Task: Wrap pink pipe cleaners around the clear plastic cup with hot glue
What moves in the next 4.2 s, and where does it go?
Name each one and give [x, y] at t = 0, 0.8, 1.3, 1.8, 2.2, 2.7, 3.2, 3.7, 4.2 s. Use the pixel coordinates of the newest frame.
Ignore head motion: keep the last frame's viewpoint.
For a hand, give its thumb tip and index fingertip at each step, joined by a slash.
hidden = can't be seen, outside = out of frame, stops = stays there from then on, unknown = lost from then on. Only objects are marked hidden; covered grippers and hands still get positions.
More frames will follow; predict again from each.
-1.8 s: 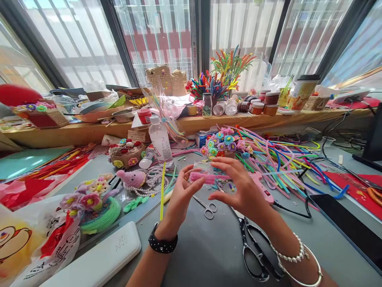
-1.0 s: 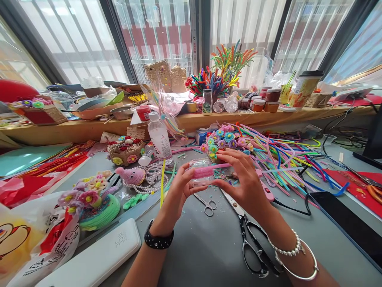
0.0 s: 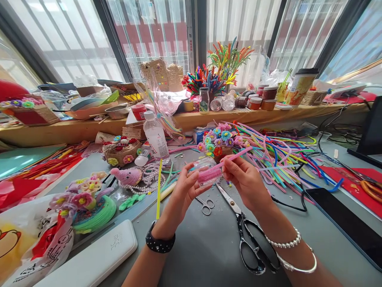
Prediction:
clear plastic cup: [207, 172] [204, 172] [180, 163] [180, 164] [180, 164] [175, 162] [195, 167] [206, 171] [206, 173]
pink pipe cleaner: [220, 167] [212, 160] [180, 152] [180, 152] [181, 151] [175, 150] [202, 158] [213, 164] [212, 166]
pink hot glue gun: [258, 185] [258, 185] [252, 176] [249, 172] [251, 166] [250, 161] [262, 153] [251, 161] [249, 163]
left hand: [201, 172]/[199, 163] [194, 167]/[200, 163] [170, 161]/[177, 156] [170, 161]/[177, 157] [170, 162]/[173, 159] [164, 161]/[171, 157] [187, 165]/[184, 162] [201, 170]/[196, 166] [202, 170]/[195, 166]
right hand: [224, 160]/[222, 162] [248, 144]/[235, 150] unknown

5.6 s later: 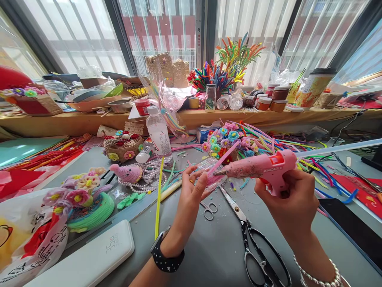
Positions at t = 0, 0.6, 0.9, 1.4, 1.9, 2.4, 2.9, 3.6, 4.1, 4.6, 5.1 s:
clear plastic cup: [211, 175] [210, 174] [210, 175] [210, 174] [209, 173] [209, 173] [209, 173] [204, 171] [194, 166] [193, 164] [226, 184]
pink pipe cleaner: [218, 167] [218, 166] [218, 167] [218, 166] [218, 166] [218, 166] [217, 165] [218, 164] [204, 162] [195, 155] [241, 181]
pink hot glue gun: [266, 167] [268, 166] [269, 166] [271, 165] [272, 164] [273, 163] [274, 162] [274, 162] [277, 155] [262, 177] [281, 180]
left hand: [205, 171]/[198, 167] [204, 170]/[198, 167] [204, 171]/[198, 167] [205, 171]/[198, 167] [205, 171]/[197, 166] [205, 172]/[197, 166] [204, 171]/[197, 166] [206, 173]/[191, 164] [189, 168]/[183, 160] [181, 161]/[187, 155] [220, 182]/[216, 174]
right hand: [257, 178]/[278, 173] [258, 178]/[281, 172] [259, 178]/[282, 172] [261, 178]/[283, 173] [262, 178]/[284, 173] [265, 176]/[285, 173] [266, 175]/[284, 173] [267, 175]/[284, 173] [266, 168]/[287, 164] [257, 176]/[266, 176] [262, 174]/[251, 167]

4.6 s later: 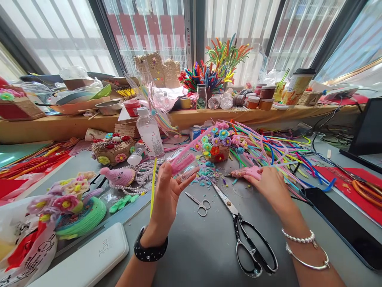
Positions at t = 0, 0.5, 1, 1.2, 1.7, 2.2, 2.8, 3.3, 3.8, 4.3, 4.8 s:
clear plastic cup: [184, 163] [216, 181] [215, 180] [215, 180] [214, 180] [214, 180] [215, 180] [215, 181] [215, 182] [217, 187] [215, 188]
pink pipe cleaner: [186, 155] [229, 177] [230, 178] [229, 179] [229, 179] [229, 180] [229, 181] [229, 181] [228, 182] [229, 192] [228, 196]
pink hot glue gun: [251, 173] [258, 176] stops
left hand: [171, 161]/[179, 156] [210, 179]/[207, 172] [209, 177]/[207, 173] [209, 179]/[207, 173] [209, 180]/[207, 172] [208, 181]/[206, 172] [208, 183]/[205, 170] [209, 183]/[206, 170] [208, 181]/[208, 171] [213, 190]/[213, 171] [215, 193]/[212, 169]
right hand: [247, 172]/[255, 172] [247, 170]/[238, 164] [246, 170]/[242, 173] [246, 171]/[242, 174] [244, 172]/[241, 175] [243, 172]/[241, 175] [243, 173]/[241, 176] [243, 172]/[240, 176] [236, 190]/[230, 165] [220, 208]/[220, 167] [216, 209]/[218, 169]

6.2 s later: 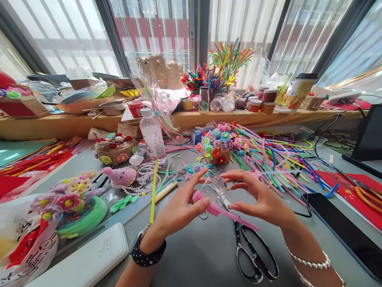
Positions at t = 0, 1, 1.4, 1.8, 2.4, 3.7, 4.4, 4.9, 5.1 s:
clear plastic cup: [214, 194] [220, 179] [226, 175] [227, 175] [219, 178] stops
pink pipe cleaner: [217, 210] [220, 192] [223, 189] [222, 186] [213, 186] stops
left hand: [211, 196]/[209, 169] [199, 174]/[219, 172] [218, 195]/[218, 168] [222, 201]/[216, 168] [218, 191]/[209, 167] [216, 188]/[207, 167] [218, 189]/[209, 168] stops
right hand: [230, 206]/[222, 178] [217, 199]/[234, 188] [217, 200]/[238, 192] [217, 196]/[234, 194] [231, 185]/[224, 188] [224, 189]/[221, 193] stops

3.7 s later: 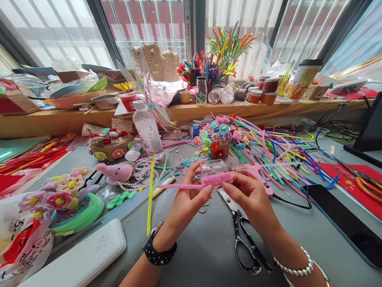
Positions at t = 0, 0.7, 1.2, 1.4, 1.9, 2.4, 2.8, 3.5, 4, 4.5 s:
clear plastic cup: [214, 174] [216, 173] [217, 174] [217, 174] [219, 177] [223, 181] [223, 181] stops
pink pipe cleaner: [208, 183] [209, 181] [209, 182] [209, 182] [211, 184] stops
left hand: [213, 183]/[205, 161] [215, 183]/[206, 162] [215, 182]/[207, 164] [215, 182]/[207, 164] [218, 185]/[209, 166] [222, 189]/[214, 169] [222, 190]/[214, 170] [220, 186]/[210, 167] stops
right hand: [222, 184]/[219, 188] [224, 182]/[219, 189] [224, 182]/[219, 188] [224, 182]/[219, 189] [234, 174]/[230, 191] [235, 174]/[240, 195] [235, 174]/[240, 195] [226, 178]/[229, 192] [230, 176]/[230, 194] [233, 174]/[230, 193]

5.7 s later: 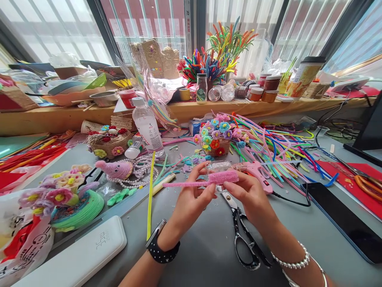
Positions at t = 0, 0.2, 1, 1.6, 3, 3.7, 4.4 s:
clear plastic cup: [220, 174] [220, 174] [215, 171] [223, 175] [213, 174] [209, 169] [181, 158]
pink pipe cleaner: [213, 180] [213, 180] [207, 176] [215, 184] [216, 163] [217, 158] [189, 148]
left hand: [217, 181]/[209, 164] [216, 181]/[209, 164] [209, 177]/[205, 162] [217, 184]/[211, 163] [198, 174]/[212, 164] [202, 170]/[202, 156] [175, 158]/[176, 147]
right hand: [223, 183]/[213, 176] [222, 183]/[213, 177] [232, 175]/[223, 178] [239, 173]/[240, 190] [219, 192]/[227, 168] [217, 185]/[228, 161] [244, 235]/[243, 232]

